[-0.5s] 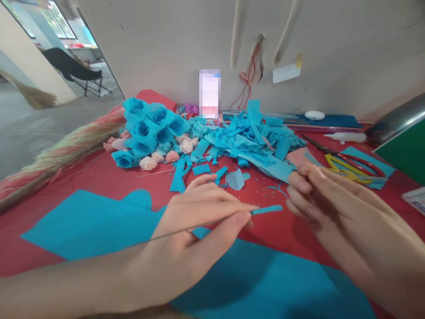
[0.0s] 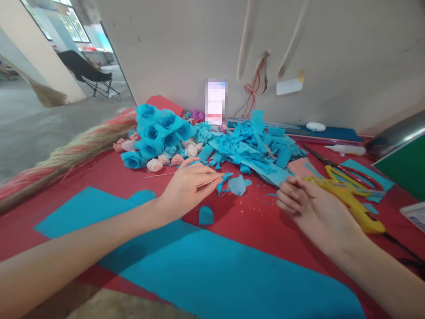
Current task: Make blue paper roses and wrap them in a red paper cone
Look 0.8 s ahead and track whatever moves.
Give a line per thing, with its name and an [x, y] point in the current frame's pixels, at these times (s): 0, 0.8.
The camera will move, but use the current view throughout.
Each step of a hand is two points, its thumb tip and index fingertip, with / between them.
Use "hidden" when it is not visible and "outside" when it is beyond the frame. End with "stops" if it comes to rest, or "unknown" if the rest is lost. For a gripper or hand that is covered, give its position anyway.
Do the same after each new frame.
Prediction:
right hand: [288, 177]/[297, 188] [256, 202]/[253, 210]

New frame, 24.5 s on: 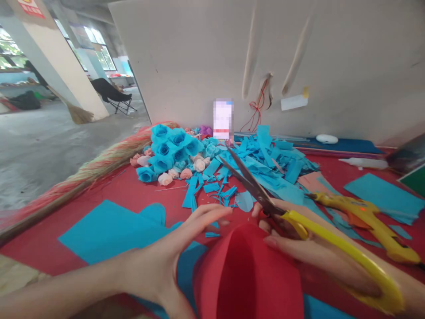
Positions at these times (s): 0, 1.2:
yellow-handled scissors: [292, 220] [284, 229]
red paper cone: [247, 273] [194, 182]
left hand: outside/[229, 213] [196, 208]/[180, 191]
right hand: [265, 235]/[255, 219] [260, 225]/[257, 220]

